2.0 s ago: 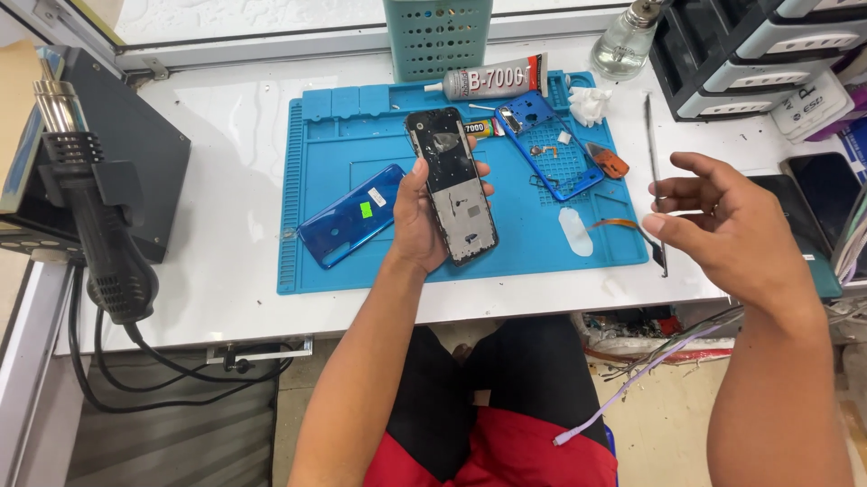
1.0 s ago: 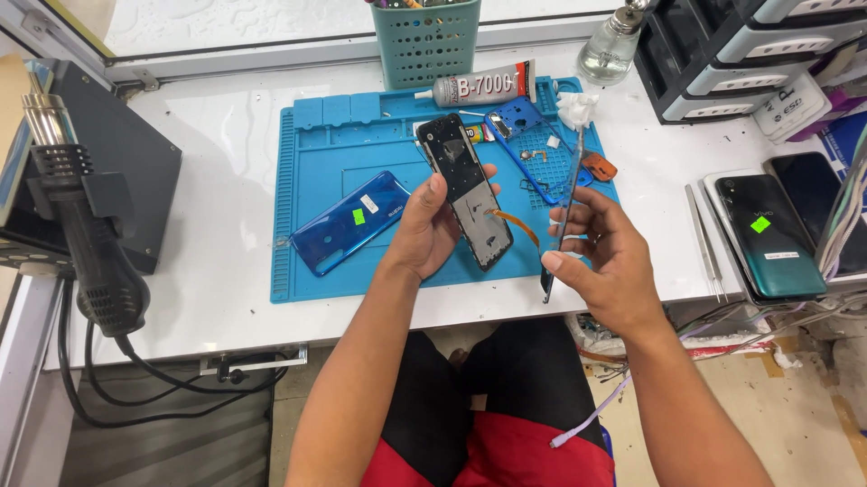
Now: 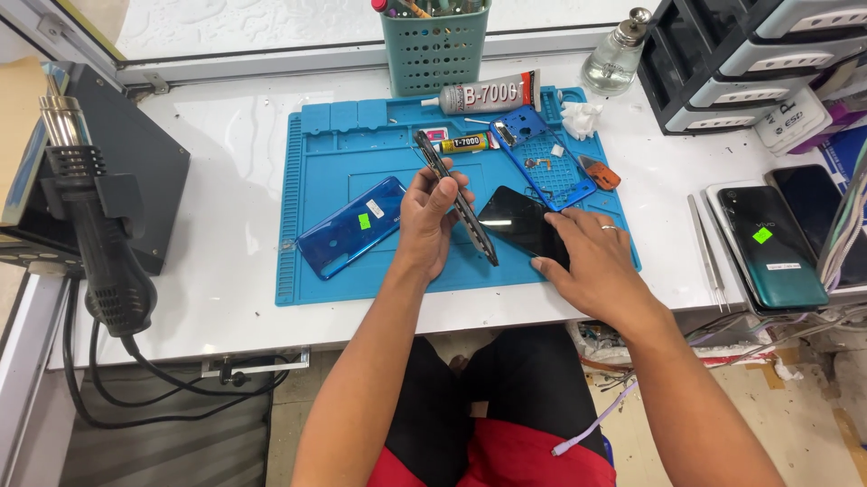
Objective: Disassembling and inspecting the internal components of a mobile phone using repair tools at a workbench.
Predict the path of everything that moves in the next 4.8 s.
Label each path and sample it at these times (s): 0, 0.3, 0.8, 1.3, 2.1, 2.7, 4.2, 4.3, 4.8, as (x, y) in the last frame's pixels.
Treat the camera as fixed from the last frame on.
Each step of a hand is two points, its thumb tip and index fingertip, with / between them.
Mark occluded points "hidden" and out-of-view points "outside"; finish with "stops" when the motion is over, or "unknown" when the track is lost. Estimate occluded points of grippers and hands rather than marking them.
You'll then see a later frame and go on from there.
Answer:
phone chassis with circuit board: (457, 198) (461, 201) (453, 199) (446, 193) (463, 209) (456, 206) (437, 187) (433, 186) (448, 181)
black phone screen with flex cable: (536, 227) (546, 233) (546, 233) (546, 233) (546, 233) (546, 233) (537, 230) (539, 228) (576, 177)
left hand: (451, 179)/(451, 166) (459, 178)/(455, 167) (387, 171)/(484, 164) (393, 172)/(476, 167) (412, 172)/(490, 168) (469, 218)/(480, 162) (391, 171)/(456, 156) (385, 170)/(450, 154) (414, 166)/(462, 162)
right hand: (545, 262)/(550, 217) (495, 280)/(510, 222) (484, 250)/(474, 236) (443, 248)/(451, 247) (478, 235)/(482, 255) (498, 221)/(507, 234) (536, 264)/(560, 223) (539, 259)/(569, 220) (568, 198)/(579, 173)

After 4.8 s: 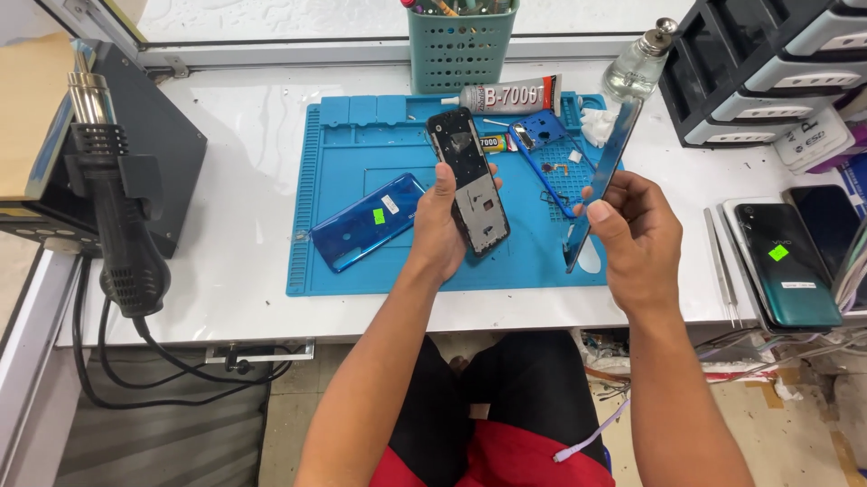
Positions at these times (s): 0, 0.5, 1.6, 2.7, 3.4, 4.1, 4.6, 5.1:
phone chassis with circuit board: (469, 181) (467, 179) (495, 193) (499, 192) (531, 198) (522, 213) (508, 220) (503, 220)
black phone screen with flex cable: (603, 184) (564, 201) (510, 189) (507, 189) hidden hidden hidden hidden
left hand: (437, 164)/(484, 163) (443, 164)/(476, 162) (512, 212)/(501, 163) (520, 232)/(501, 165) (507, 226)/(498, 161) (509, 200)/(508, 170) (494, 187)/(507, 187) (489, 187)/(504, 185)
right hand: (592, 205)/(602, 180) (552, 230)/(579, 196) (499, 233)/(516, 176) (496, 242)/(503, 184) (537, 224)/(530, 188) (523, 221)/(521, 200) (510, 231)/(504, 210) (505, 228)/(498, 210)

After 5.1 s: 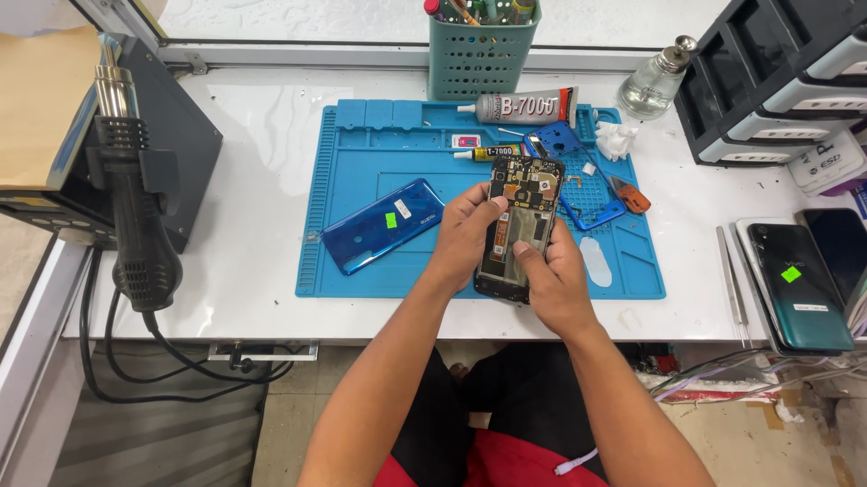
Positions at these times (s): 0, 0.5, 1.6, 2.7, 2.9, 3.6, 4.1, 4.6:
phone chassis with circuit board: (519, 229) (523, 228) (513, 227) (545, 237) (547, 231) (522, 224) (548, 190) (489, 195)
left hand: (506, 195)/(521, 193) (513, 191)/(530, 193) (505, 195)/(512, 204) (525, 245)/(555, 218) (537, 261)/(557, 226) (511, 224)/(531, 209) (506, 201)/(496, 165) (487, 196)/(491, 168)
right hand: (521, 236)/(514, 218) (525, 235)/(519, 214) (522, 240)/(513, 219) (524, 223)/(541, 236) (525, 208)/(537, 229) (539, 229)/(539, 215) (560, 212)/(571, 182) (495, 228)/(501, 201)

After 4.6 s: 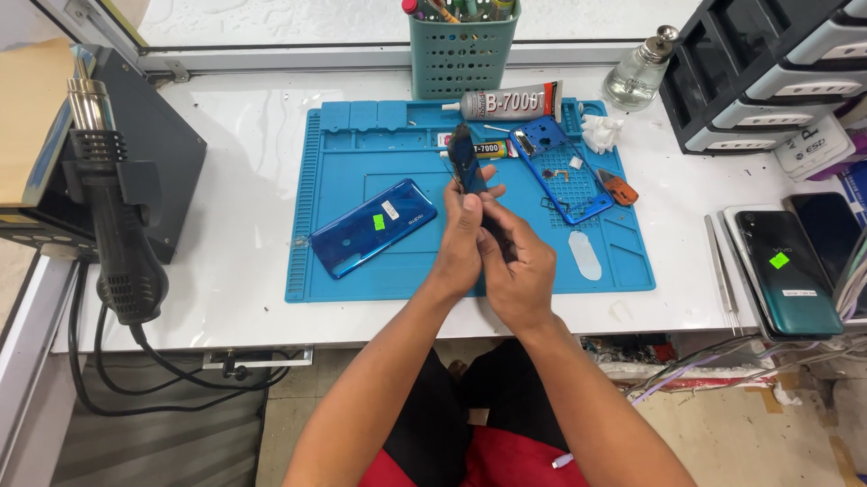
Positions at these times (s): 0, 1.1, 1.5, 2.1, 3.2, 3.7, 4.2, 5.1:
phone chassis with circuit board: (471, 193) (487, 209) (484, 219) (485, 226) (489, 235) stops
small camera module: (562, 174) (562, 174) (564, 173) (564, 160) (507, 193) stops
left hand: (469, 195)/(474, 166) (511, 200)/(485, 170) (486, 197)/(488, 189) (480, 209)/(496, 188) (507, 209)/(496, 208) stops
right hand: (479, 227)/(483, 200) (560, 201)/(574, 170) (578, 184)/(572, 171) (572, 169)/(572, 168) (508, 204)/(513, 204) (506, 206)/(512, 208) (507, 211)/(513, 210) (516, 214)/(519, 204)

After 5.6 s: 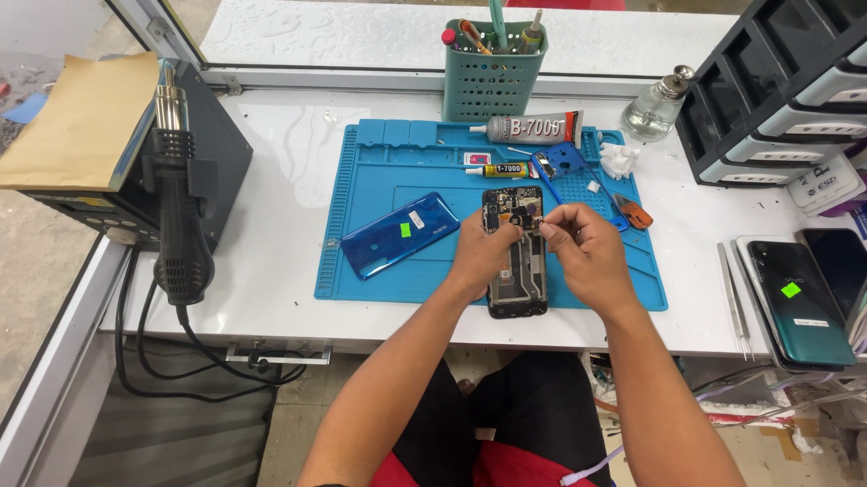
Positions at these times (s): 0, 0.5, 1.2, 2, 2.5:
right hand: (547, 221)/(545, 224) (547, 216)/(543, 223) (541, 208)/(530, 207) (566, 219)/(555, 216) (551, 220)/(541, 222)

